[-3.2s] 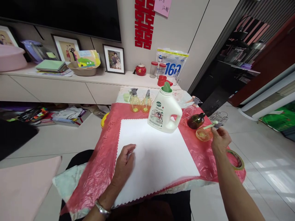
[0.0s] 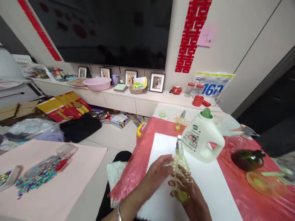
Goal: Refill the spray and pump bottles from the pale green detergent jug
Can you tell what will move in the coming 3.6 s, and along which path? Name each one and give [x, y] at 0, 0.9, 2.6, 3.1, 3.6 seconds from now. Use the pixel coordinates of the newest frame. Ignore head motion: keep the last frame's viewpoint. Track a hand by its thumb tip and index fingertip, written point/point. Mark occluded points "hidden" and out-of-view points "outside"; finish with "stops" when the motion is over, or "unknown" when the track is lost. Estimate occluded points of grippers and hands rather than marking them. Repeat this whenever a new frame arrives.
yellow ribbed spray bottle: [181, 179] [176, 181] [198, 173] [180, 170] [180, 171]
grey and white trigger spray head: [179, 146] [169, 147] [162, 138] stops
left hand: [174, 168]/[174, 158] [176, 159]/[172, 152] [167, 145]/[164, 143] [181, 183]/[177, 157] [182, 182]/[176, 158]
right hand: [191, 187]/[179, 170] [186, 192]/[177, 168] [195, 179]/[203, 166] [202, 167]/[208, 156] [210, 144]/[213, 141]

